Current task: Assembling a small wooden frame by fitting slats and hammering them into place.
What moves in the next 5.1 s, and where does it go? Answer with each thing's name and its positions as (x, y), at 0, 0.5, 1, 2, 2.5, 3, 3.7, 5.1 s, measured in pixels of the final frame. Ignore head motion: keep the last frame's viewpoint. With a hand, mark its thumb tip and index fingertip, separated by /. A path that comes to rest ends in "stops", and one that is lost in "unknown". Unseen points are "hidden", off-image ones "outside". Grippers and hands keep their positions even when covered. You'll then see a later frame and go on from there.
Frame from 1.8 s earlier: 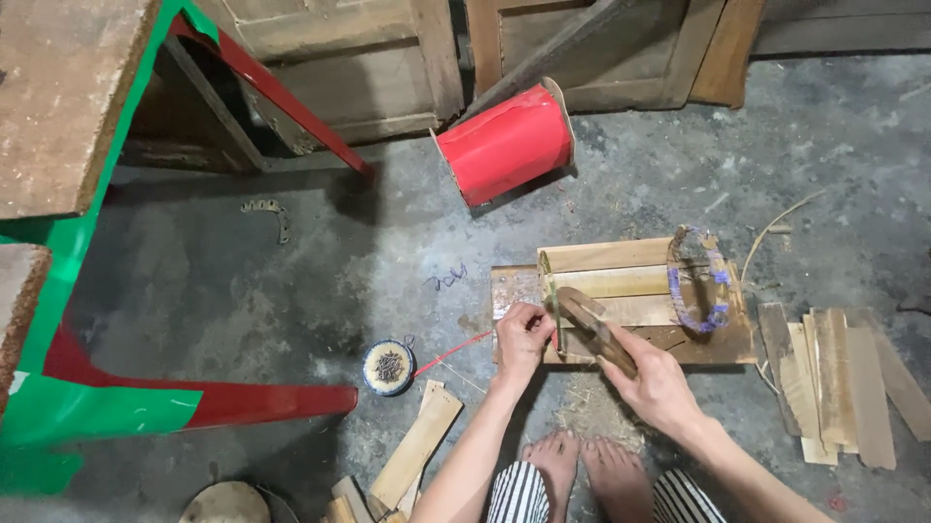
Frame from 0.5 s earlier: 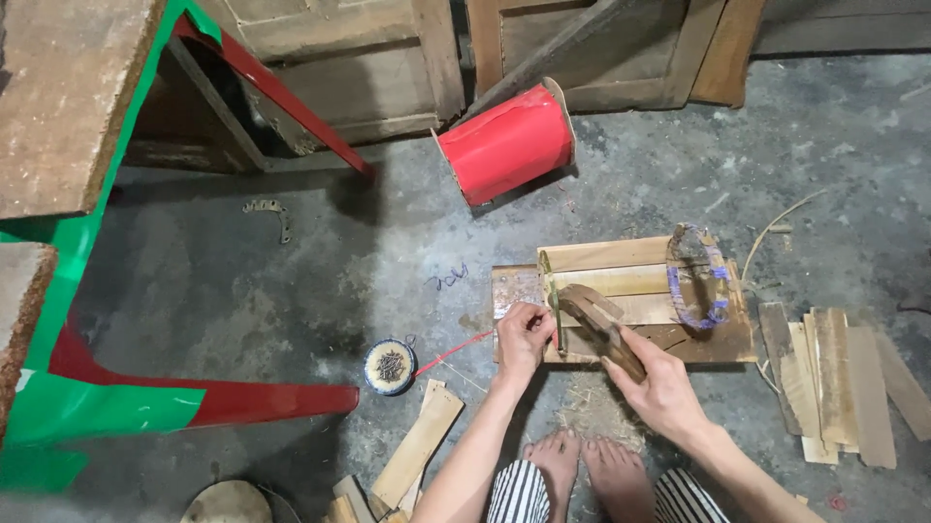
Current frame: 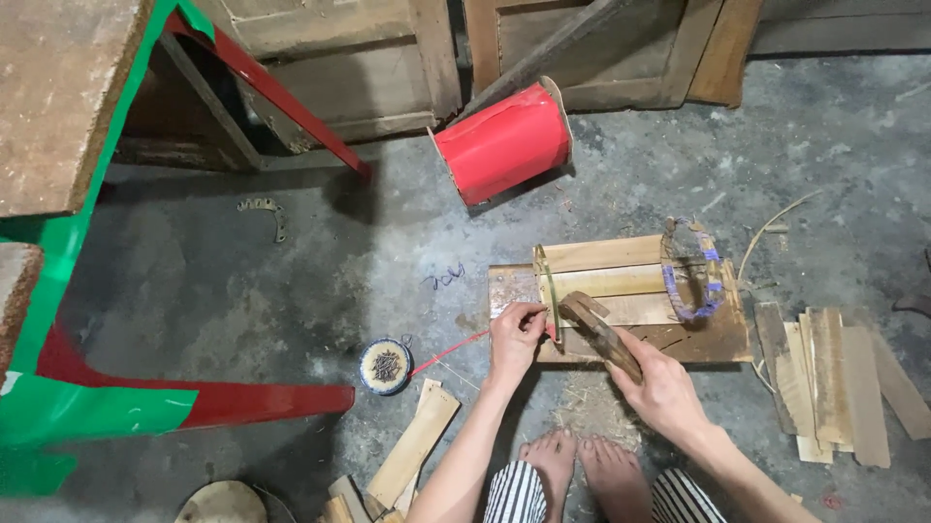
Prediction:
left hand: (541, 315)/(545, 309) (538, 344)/(544, 317) (553, 340)/(552, 323) (545, 345)/(552, 324) (542, 351)/(550, 322) (540, 349)/(549, 321) (535, 352)/(548, 320) (549, 340)/(548, 325)

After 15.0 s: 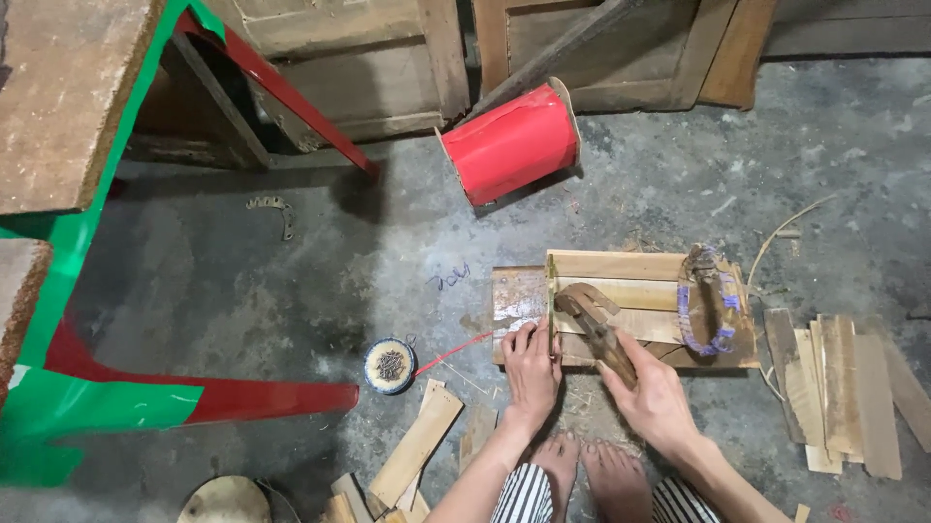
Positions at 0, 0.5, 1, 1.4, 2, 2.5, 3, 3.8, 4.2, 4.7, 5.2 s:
claw hammer with wooden handle: (604, 340) (599, 344) (596, 344) (593, 344) (598, 341) (598, 342) (595, 344) (606, 342) (600, 339) (626, 357) (672, 416)
right hand: (604, 369)/(609, 325) (604, 374)/(608, 331) (600, 376)/(605, 329) (596, 376)/(603, 331) (602, 376)/(608, 326) (598, 373)/(606, 329) (598, 375)/(601, 329) (604, 374)/(612, 328) (601, 375)/(609, 326) (623, 387)/(633, 353) (669, 451)/(684, 412)

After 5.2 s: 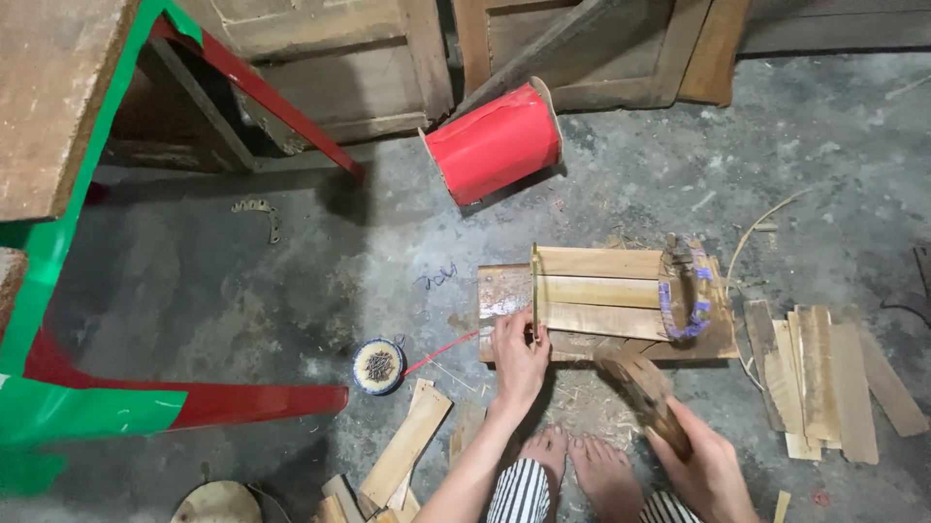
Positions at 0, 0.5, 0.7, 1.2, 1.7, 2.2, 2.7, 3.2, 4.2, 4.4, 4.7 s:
claw hammer with wooden handle: (655, 407) (773, 462) (778, 457) (776, 476) (776, 473) (776, 504) stops
wooden slat frame with hoop ends: (615, 293) (631, 299) (632, 300) (654, 322) (658, 354) (658, 354) (658, 354) (630, 323) (618, 313) stops
left hand: (540, 329)/(538, 314) (544, 333)/(541, 312) (542, 339)/(540, 313) (543, 355)/(537, 325) (516, 392)/(516, 365) (473, 465)/(478, 430) (556, 233)/(539, 212) (528, 297)/(512, 278) (542, 312)/(523, 269) stops
right hand: (651, 441)/(665, 402) (780, 497)/(793, 451) (799, 496)/(802, 453) (574, 455)/(578, 438) (587, 475)/(580, 434) (821, 506)/(814, 448) (728, 240)/(722, 239) (685, 327)/(688, 297) (674, 312)/(684, 293) (680, 311)/(692, 288) (677, 313)/(683, 299)

